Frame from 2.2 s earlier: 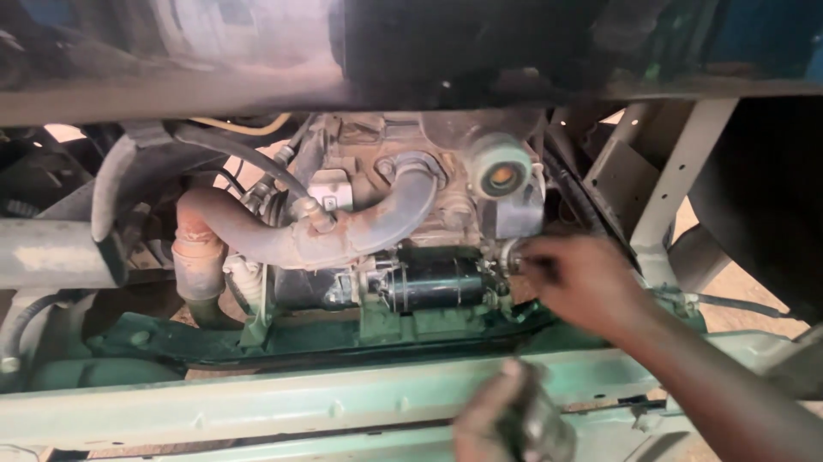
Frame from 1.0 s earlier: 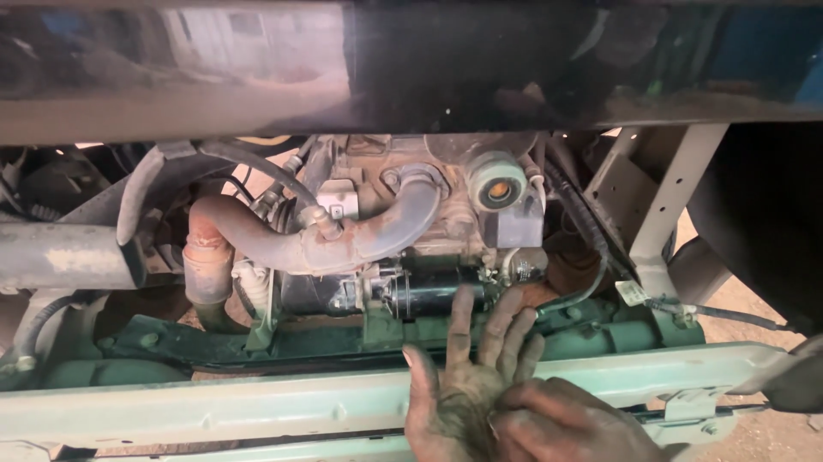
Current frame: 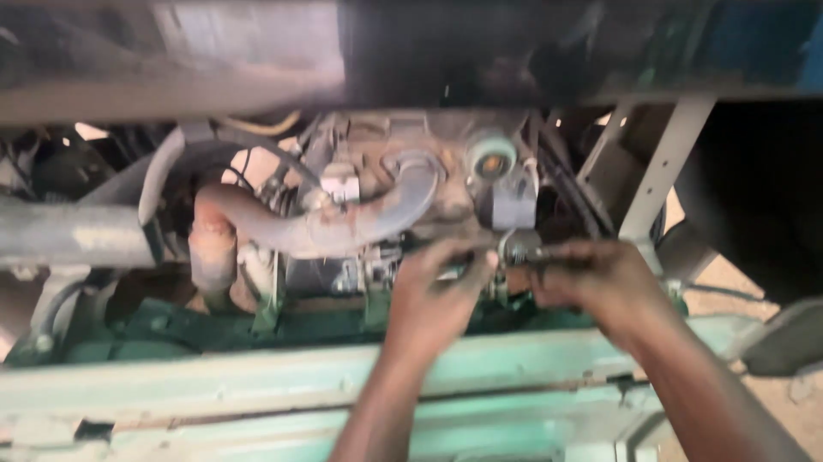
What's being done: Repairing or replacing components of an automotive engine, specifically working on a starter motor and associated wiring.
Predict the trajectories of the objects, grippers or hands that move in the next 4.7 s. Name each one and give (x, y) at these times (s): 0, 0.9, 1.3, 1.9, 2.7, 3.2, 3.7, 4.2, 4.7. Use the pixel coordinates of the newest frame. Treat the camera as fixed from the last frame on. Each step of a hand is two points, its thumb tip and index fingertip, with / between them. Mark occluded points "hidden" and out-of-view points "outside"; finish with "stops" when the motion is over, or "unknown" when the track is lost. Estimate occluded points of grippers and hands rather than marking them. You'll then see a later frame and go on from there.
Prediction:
left hand: (493, 258)/(488, 243) (487, 247)/(473, 233) (484, 249)/(468, 238) (481, 246)/(472, 234) (487, 247)/(475, 232) (488, 250)/(472, 234) (483, 236)/(475, 238) (489, 254)/(472, 239) (499, 253)/(481, 245)
right hand: (544, 277)/(540, 264) (499, 245)/(495, 236) (493, 243)/(490, 236) (500, 241)/(495, 231) (499, 249)/(496, 239) (497, 240)/(497, 244) (513, 248)/(507, 248) (506, 241)/(503, 244) (504, 264)/(509, 247)

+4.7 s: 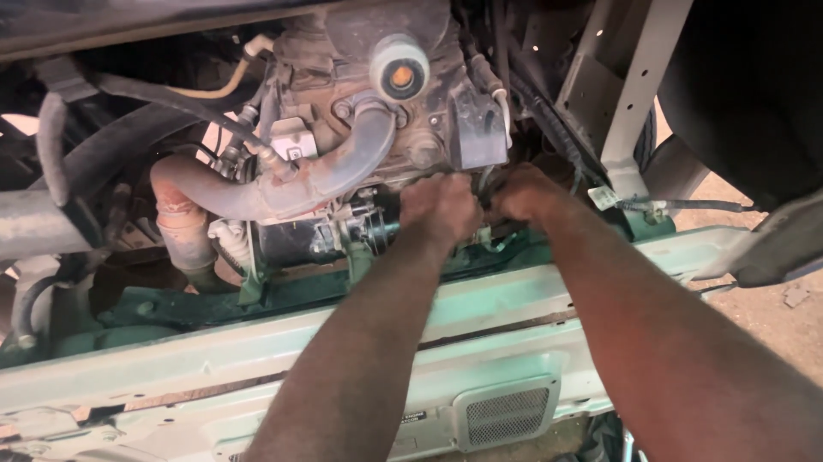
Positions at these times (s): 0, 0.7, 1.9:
left hand: (479, 204)/(461, 198) (468, 208)/(458, 202) (465, 194)/(464, 197)

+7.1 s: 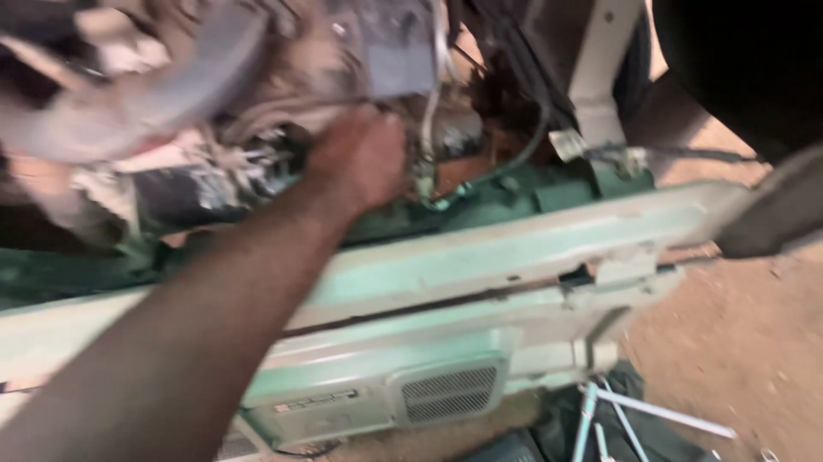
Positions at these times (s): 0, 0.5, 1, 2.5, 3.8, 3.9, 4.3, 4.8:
chrome ring spanner: hidden hidden (727, 257) (461, 68) (463, 57) (459, 54) (482, 177) (472, 93)
left hand: (386, 151)/(383, 151) (416, 155)/(402, 164) (423, 172)/(418, 156) (412, 187)/(407, 174) (409, 187)/(407, 168) (408, 182)/(405, 168) (415, 196)/(406, 166) (422, 190)/(413, 164)

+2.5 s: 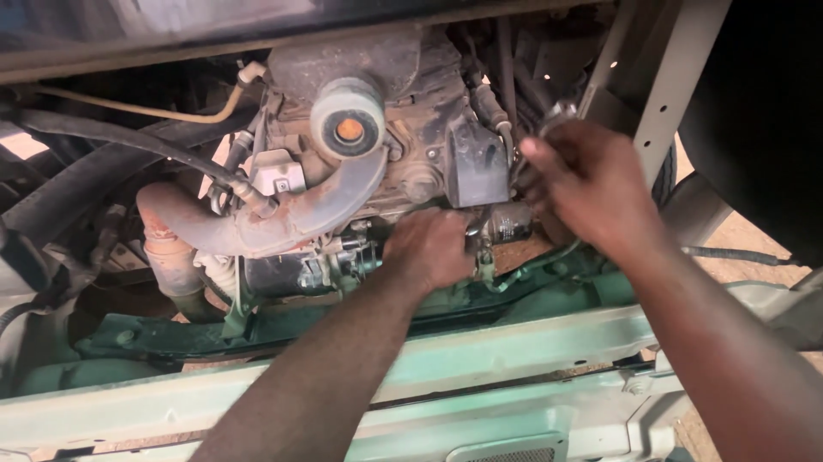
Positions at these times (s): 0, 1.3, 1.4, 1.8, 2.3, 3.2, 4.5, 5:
chrome ring spanner: (519, 171) (519, 161) (516, 158) (537, 258) (529, 190) (535, 262) (525, 222) (532, 250)
left hand: (468, 261)/(460, 248) (463, 260)/(460, 242) (462, 255)/(458, 242) (469, 268)/(458, 240) (476, 263)/(465, 239) (472, 270)/(458, 234) (464, 266)/(456, 246) (459, 237)/(462, 235)
right hand: (524, 151)/(534, 160) (519, 145)/(527, 149) (514, 141)/(528, 146) (543, 279)/(543, 264) (533, 201)/(546, 178) (535, 282)/(557, 274) (525, 229)/(551, 212) (546, 260)/(555, 254)

